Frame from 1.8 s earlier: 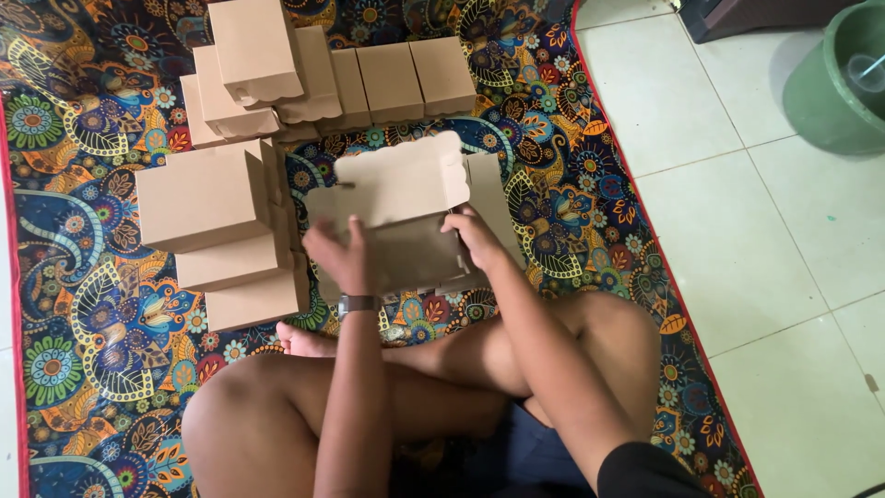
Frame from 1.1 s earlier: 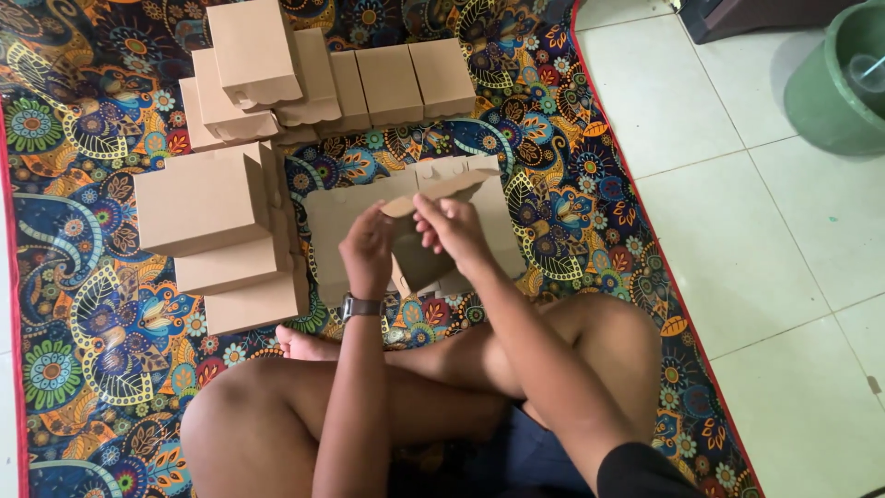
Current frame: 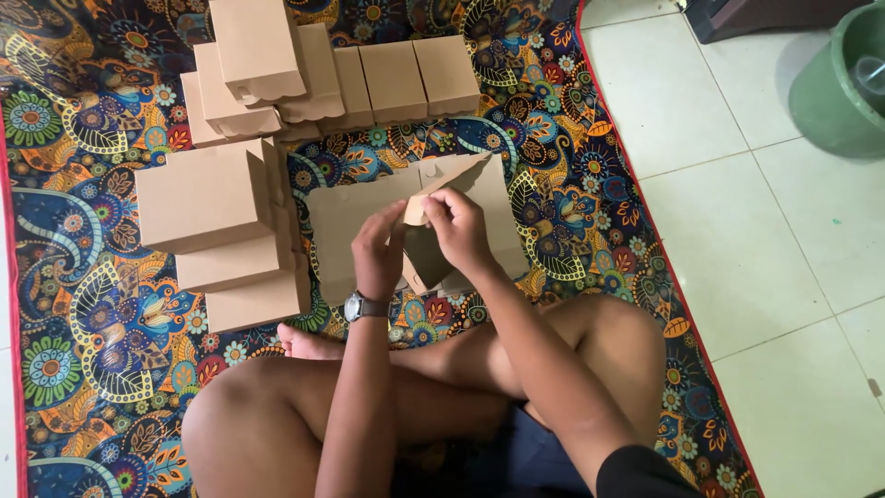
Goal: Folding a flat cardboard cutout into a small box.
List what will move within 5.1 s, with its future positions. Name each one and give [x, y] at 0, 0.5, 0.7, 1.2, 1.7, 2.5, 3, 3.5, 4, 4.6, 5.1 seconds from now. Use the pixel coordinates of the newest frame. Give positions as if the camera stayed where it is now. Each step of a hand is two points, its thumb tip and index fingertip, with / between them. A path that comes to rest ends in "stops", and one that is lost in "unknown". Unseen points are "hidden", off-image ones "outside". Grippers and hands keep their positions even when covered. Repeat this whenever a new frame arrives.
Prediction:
small brown cardboard box with scalloped lid: [437, 224] [458, 221] [447, 229] [405, 225] [412, 236] [416, 231] [418, 231] [420, 230] [420, 207] [421, 232] [414, 216]
left hand: [404, 222]/[406, 205] [413, 224]/[407, 193] [390, 215]/[382, 193] [339, 208]/[334, 196] [392, 213]/[384, 206] [417, 221]/[410, 211] [412, 221]/[408, 203] [426, 220]/[423, 204] [379, 213]/[359, 189] [370, 190]/[361, 181] [361, 211]/[370, 178]
right hand: [424, 199]/[425, 213] [405, 215]/[409, 208] [421, 239]/[391, 217] [458, 186]/[459, 180] [427, 200]/[425, 201] [419, 208]/[423, 215] [424, 218]/[424, 206] [430, 227]/[438, 187] [466, 193]/[468, 159] [463, 210]/[459, 174] [468, 224]/[449, 180]

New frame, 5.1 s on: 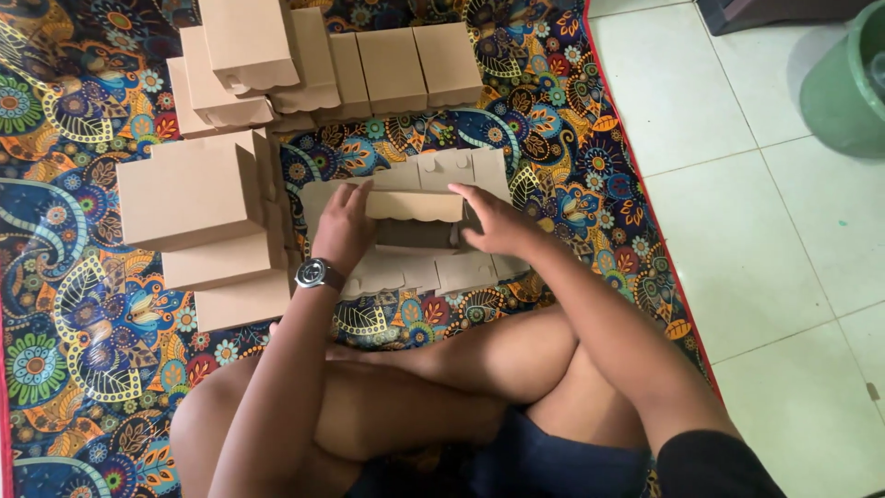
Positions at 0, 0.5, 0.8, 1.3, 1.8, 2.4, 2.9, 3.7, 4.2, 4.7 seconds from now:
left hand: [361, 214]/[371, 181] [370, 219]/[383, 187] [375, 220]/[387, 180] [377, 224]/[385, 181] [374, 225]/[383, 183] [376, 244]/[390, 232] [386, 257]/[394, 239] [403, 258]/[407, 221] [422, 257]/[407, 216] [443, 252]/[439, 215]
right hand: [472, 230]/[454, 184] [474, 217]/[463, 179] [454, 215]/[470, 221] [455, 222]/[466, 222] [458, 217]/[471, 189] [473, 230]/[457, 218] [470, 244]/[463, 222] [477, 235]/[476, 239] [473, 242]/[469, 241] [462, 233]/[459, 234]

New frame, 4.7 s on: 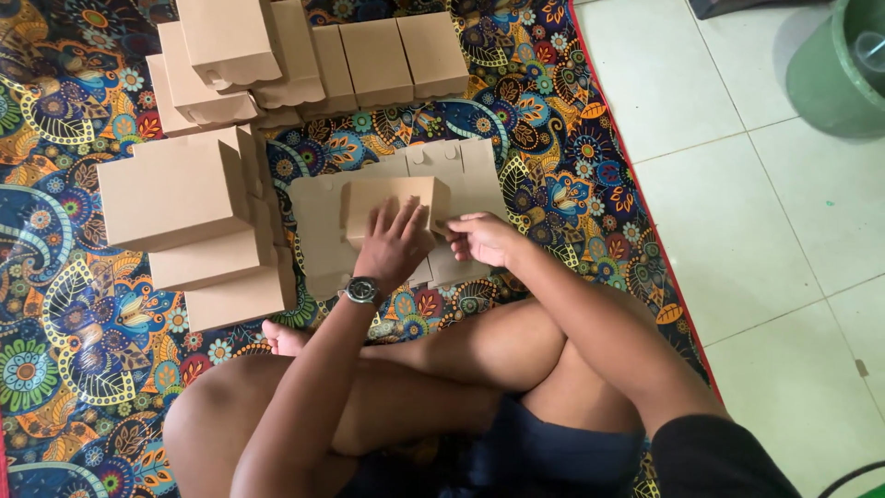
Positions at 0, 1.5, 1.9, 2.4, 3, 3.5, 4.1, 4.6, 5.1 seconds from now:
small brown cardboard box with scalloped lid: [394, 212] [389, 213] [393, 210] [398, 203] [387, 198] [393, 198] [397, 201] [402, 223] [407, 226]
left hand: [430, 242]/[425, 204] [412, 227]/[413, 201] [413, 229]/[397, 249] [406, 223]/[407, 225] [417, 226]/[412, 223] [419, 227]/[420, 223] [439, 231]/[430, 219] [357, 208]/[351, 173] [352, 233]/[362, 216]
right hand: [449, 223]/[447, 224] [444, 215]/[439, 219] [449, 214]/[459, 203] [438, 211]/[437, 206] [426, 219]/[432, 206] [428, 223]/[433, 208] [432, 230]/[441, 187] [448, 230]/[439, 194] [438, 253]/[426, 242]

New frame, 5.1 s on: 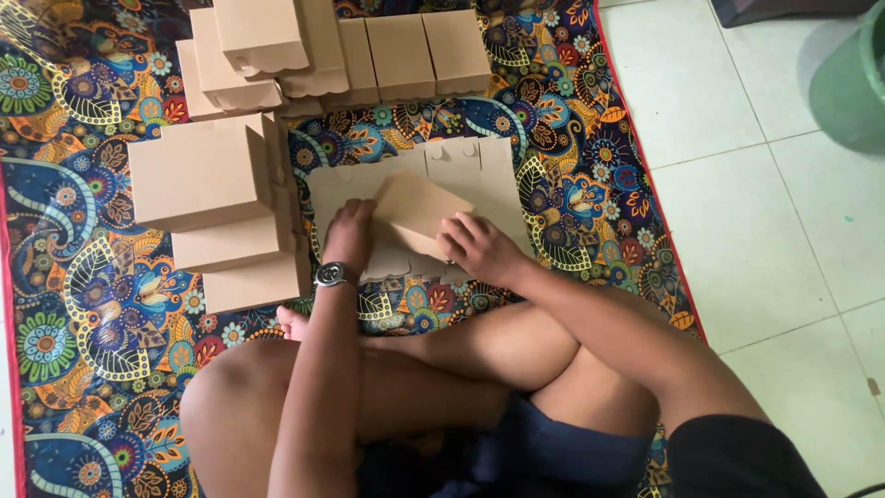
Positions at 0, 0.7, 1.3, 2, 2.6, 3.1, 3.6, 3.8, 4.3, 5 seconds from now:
small brown cardboard box with scalloped lid: [420, 216] [407, 206] [410, 188] [452, 212] [454, 227] [451, 239] [452, 243] stops
left hand: [365, 220]/[375, 204] [404, 211]/[352, 183] [440, 222]/[403, 184] [436, 226]/[419, 196] [454, 236]/[416, 188] [450, 249]/[438, 196] [451, 251]/[439, 200] [453, 253]/[440, 201] [454, 255]/[441, 202] [455, 252]/[426, 200]
right hand: [451, 244]/[440, 232] [451, 234]/[450, 198] [434, 229]/[447, 188] [450, 203]/[456, 179] [447, 214]/[450, 175] [441, 229]/[448, 187] [448, 231]/[453, 197] [449, 230]/[450, 202] [451, 229]/[453, 212] [451, 230]/[449, 218]

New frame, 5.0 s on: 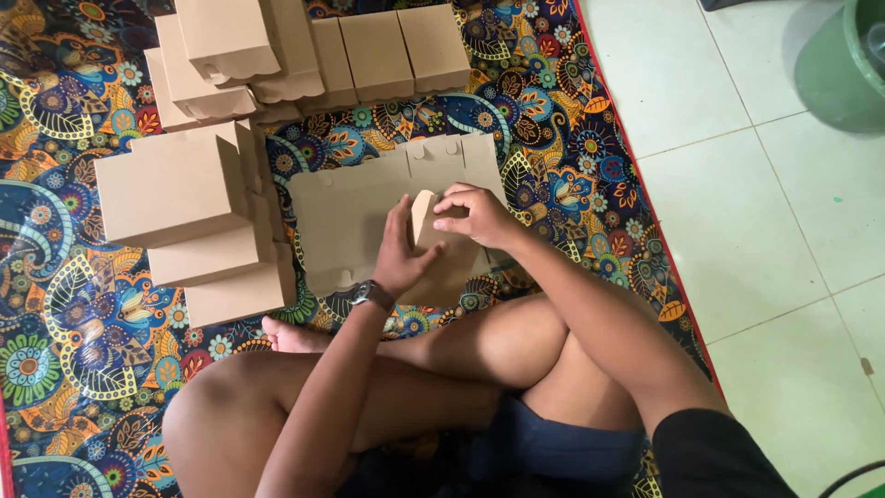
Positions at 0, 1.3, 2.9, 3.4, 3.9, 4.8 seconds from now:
small brown cardboard box with scalloped lid: [438, 246] [429, 268] [429, 272] [433, 274] [434, 241] [374, 19]
left hand: [442, 250]/[411, 198] [432, 248]/[419, 226] [429, 251]/[425, 225] [433, 243]/[430, 224] [406, 198]/[397, 190] [354, 157]/[341, 146]

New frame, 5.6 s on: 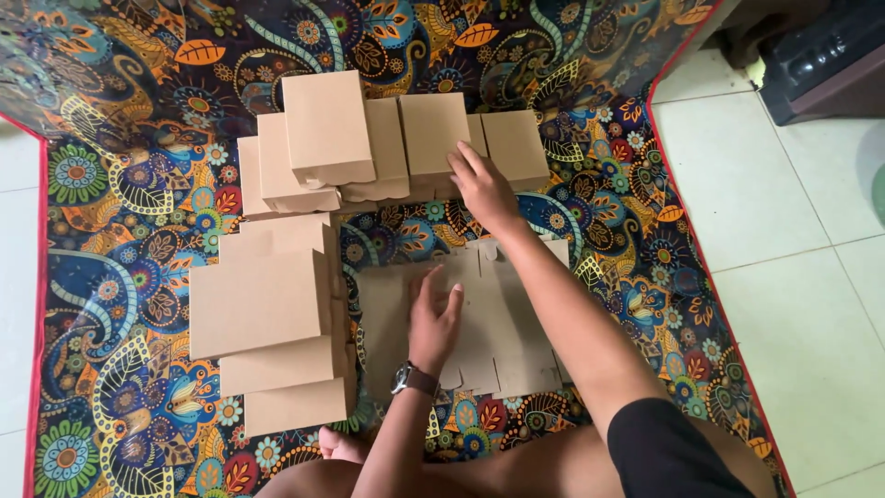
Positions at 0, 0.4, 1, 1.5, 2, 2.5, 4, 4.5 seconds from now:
small brown cardboard box with scalloped lid: [436, 138] [458, 143] [458, 143] [458, 143] [447, 134] [445, 136] [454, 129] [456, 134]
left hand: [459, 286]/[443, 266] [458, 287]/[436, 268] [464, 311]/[452, 285] [484, 373]/[465, 312] [479, 372]/[464, 309] [481, 373]/[466, 310] [276, 182]/[278, 181] [270, 153]/[249, 141]
right hand: [453, 175]/[450, 156] [458, 205]/[453, 180] [554, 373]/[545, 352] [499, 253]/[489, 239] [477, 160]/[462, 150] [473, 163]/[458, 156] [474, 146]/[485, 121] [491, 126]/[512, 113]

